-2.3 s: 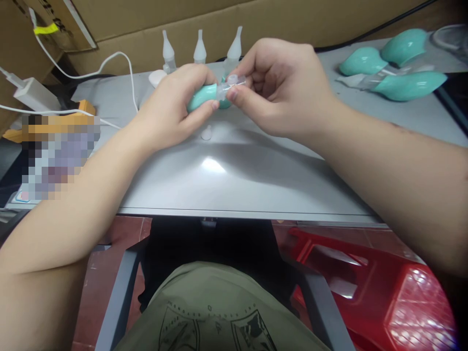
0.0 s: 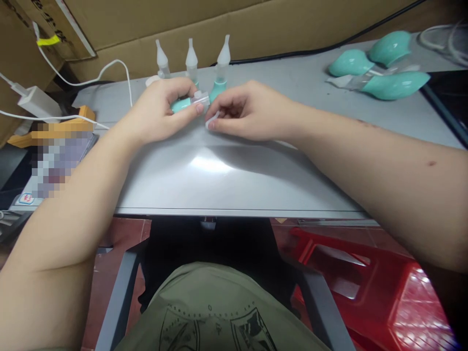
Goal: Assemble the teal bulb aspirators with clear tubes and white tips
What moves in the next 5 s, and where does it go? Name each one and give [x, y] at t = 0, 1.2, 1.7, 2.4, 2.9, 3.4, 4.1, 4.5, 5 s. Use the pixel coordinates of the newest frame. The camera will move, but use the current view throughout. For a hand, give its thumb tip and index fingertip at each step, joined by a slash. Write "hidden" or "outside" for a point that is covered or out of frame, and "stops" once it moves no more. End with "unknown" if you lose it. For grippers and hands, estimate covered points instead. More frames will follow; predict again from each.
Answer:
teal bulb: [180, 106] [184, 113] [185, 115] [185, 115] [186, 115] [183, 124] [178, 137] stops
clear tube: [200, 99] [203, 107] [205, 109] [205, 109] [206, 110] [205, 111] [204, 118] stops
white tip: [212, 121] [218, 103] [217, 108] [217, 107] [216, 108] [216, 109] [216, 115] [216, 119] [217, 119]
left hand: [216, 107]/[194, 111] [214, 114]/[201, 117] [218, 117]/[201, 120] [207, 115]/[201, 118] [209, 116]/[203, 121] [213, 115]/[196, 129] [216, 126]/[198, 136] stops
right hand: [207, 129]/[208, 126] [216, 115]/[208, 106] [216, 116]/[226, 112] [217, 103]/[224, 115] [219, 101]/[227, 117] [222, 106]/[216, 112] [223, 115]/[224, 112] [223, 116]/[229, 116] [220, 117]/[234, 118]

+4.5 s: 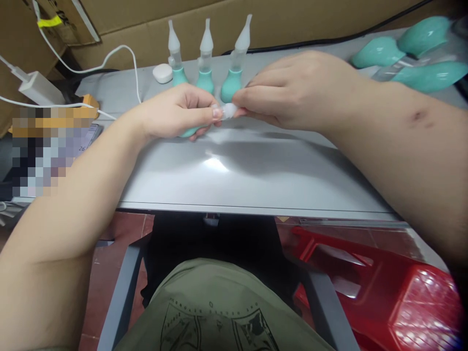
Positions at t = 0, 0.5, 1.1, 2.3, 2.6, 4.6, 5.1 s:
teal bulb: [188, 132] [189, 133] hidden [204, 103] [216, 104] [252, 84] [252, 84]
clear tube: [217, 113] [218, 113] [217, 112] [219, 94] [225, 73] [263, 56] [263, 56]
white tip: [230, 110] [231, 111] [229, 111] [234, 92] [242, 48] [273, 30] [273, 30]
teal bulb: [180, 77] [180, 77] [180, 77] [180, 77] hidden [180, 85] [178, 86]
left hand: [228, 121]/[209, 131] [229, 120]/[207, 131] [228, 118]/[204, 131] [223, 102]/[218, 107] [243, 83]/[233, 84] [188, 75]/[185, 45] [191, 72]/[186, 67]
right hand: [238, 107]/[241, 109] [235, 108]/[246, 111] [238, 112]/[248, 114] [229, 96]/[249, 98] [207, 111]/[234, 75] [268, 75]/[269, 72] outside/[297, 3]

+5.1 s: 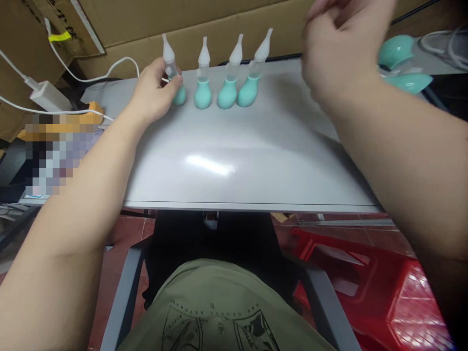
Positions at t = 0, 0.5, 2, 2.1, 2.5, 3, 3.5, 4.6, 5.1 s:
teal bulb: [179, 95] [179, 92] [187, 102] [186, 103] [184, 105] [186, 102] [183, 100] [186, 102] [186, 102]
clear tube: [172, 70] [191, 81] [203, 83] [202, 83] [201, 84] [207, 82] [190, 116] [191, 99] [188, 98]
white tip: [168, 51] hidden [221, 66] [222, 66] [222, 68] [211, 85] [200, 100] [200, 91] [200, 88]
left hand: [191, 82]/[187, 77] [201, 93]/[192, 88] [213, 102]/[209, 110] unknown
right hand: [293, 22]/[284, 25] [188, 68]/[197, 42] [189, 51]/[204, 77] [189, 52]/[204, 79] [187, 53]/[201, 78] [201, 23]/[209, 73] [175, 109]/[191, 110] [183, 102]/[199, 94] [187, 95]/[205, 91]

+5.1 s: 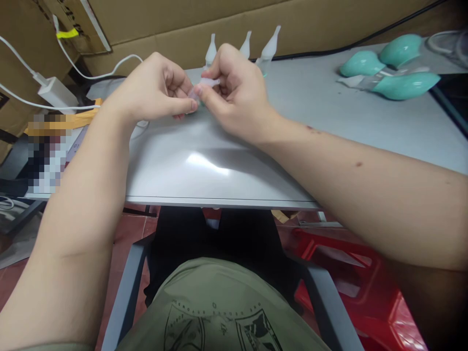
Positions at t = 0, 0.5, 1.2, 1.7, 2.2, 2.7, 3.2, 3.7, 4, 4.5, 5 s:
clear tube: [194, 95] [188, 101] [194, 102] [196, 103] [191, 102] [193, 104] [193, 106] [187, 111] [187, 117] stops
white tip: [208, 84] [191, 132] [191, 134] [191, 134] [191, 134] [191, 134] [191, 134] [191, 134] [191, 134] [191, 134] [198, 111]
left hand: [196, 112]/[190, 108] [198, 102]/[187, 95] [211, 105]/[192, 98] [211, 103]/[195, 99] [210, 102]/[192, 98] [213, 106]/[194, 100] [211, 112]/[192, 102] [187, 112]/[186, 110] [181, 120]/[183, 117] [203, 113]/[186, 109] [202, 110]/[195, 112]
right hand: [193, 92]/[212, 88] [189, 140]/[189, 134] [194, 95]/[204, 100] [192, 97]/[207, 98] [199, 98]/[205, 99] [185, 91]/[204, 95] [192, 92]/[201, 99] [193, 105]/[203, 108] [199, 124]/[200, 123] [203, 117]/[203, 120] [198, 101]/[201, 106]

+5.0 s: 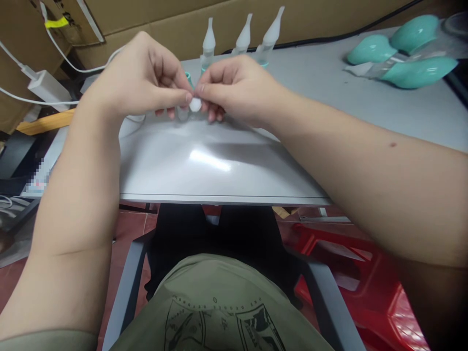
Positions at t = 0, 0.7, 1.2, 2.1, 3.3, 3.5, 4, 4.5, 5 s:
white tip: [195, 103] [198, 81] [200, 79] [200, 68] [198, 71] [198, 71] [201, 68] [199, 69] [199, 63]
left hand: [200, 102]/[192, 104] [217, 93]/[201, 79] [197, 88]/[209, 81] [205, 77]/[208, 63] [195, 78]/[207, 69] [193, 77]/[206, 68] [200, 77]/[217, 60] [192, 77]/[214, 61] [195, 69]/[208, 57]
right hand: [195, 93]/[198, 98] [198, 79]/[199, 71] [200, 77]/[208, 69] [203, 61]/[205, 57] [203, 68]/[206, 66] [204, 68]/[206, 69] [205, 58]/[208, 61] [202, 62]/[203, 61] [201, 77]/[206, 73]

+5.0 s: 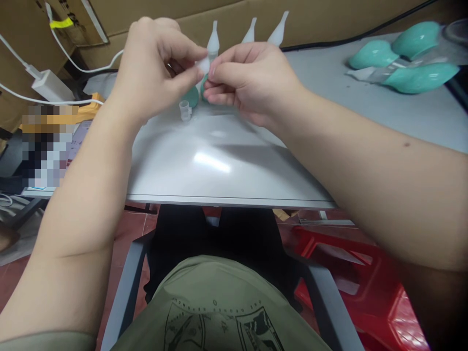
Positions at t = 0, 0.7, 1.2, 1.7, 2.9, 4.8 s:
white tip: [203, 65] [184, 126] stops
teal bulb: [213, 79] [213, 79] [213, 79] [213, 79] [220, 44] [218, 90]
clear tube: hidden [212, 62] [212, 62] [212, 63] [238, 29] [224, 58]
white tip: [214, 40] [214, 40] [214, 40] [214, 41] [269, 13] [251, 30]
left hand: [199, 71]/[212, 59] [180, 122]/[182, 124] [196, 104]/[187, 107] [214, 78]/[211, 66] [230, 59]/[230, 42] [228, 49]/[229, 44]
right hand: [205, 79]/[210, 75] [207, 126]/[195, 134] [207, 110]/[201, 119] [232, 66]/[229, 66] [230, 3]/[240, 25] [210, 37]/[228, 40]

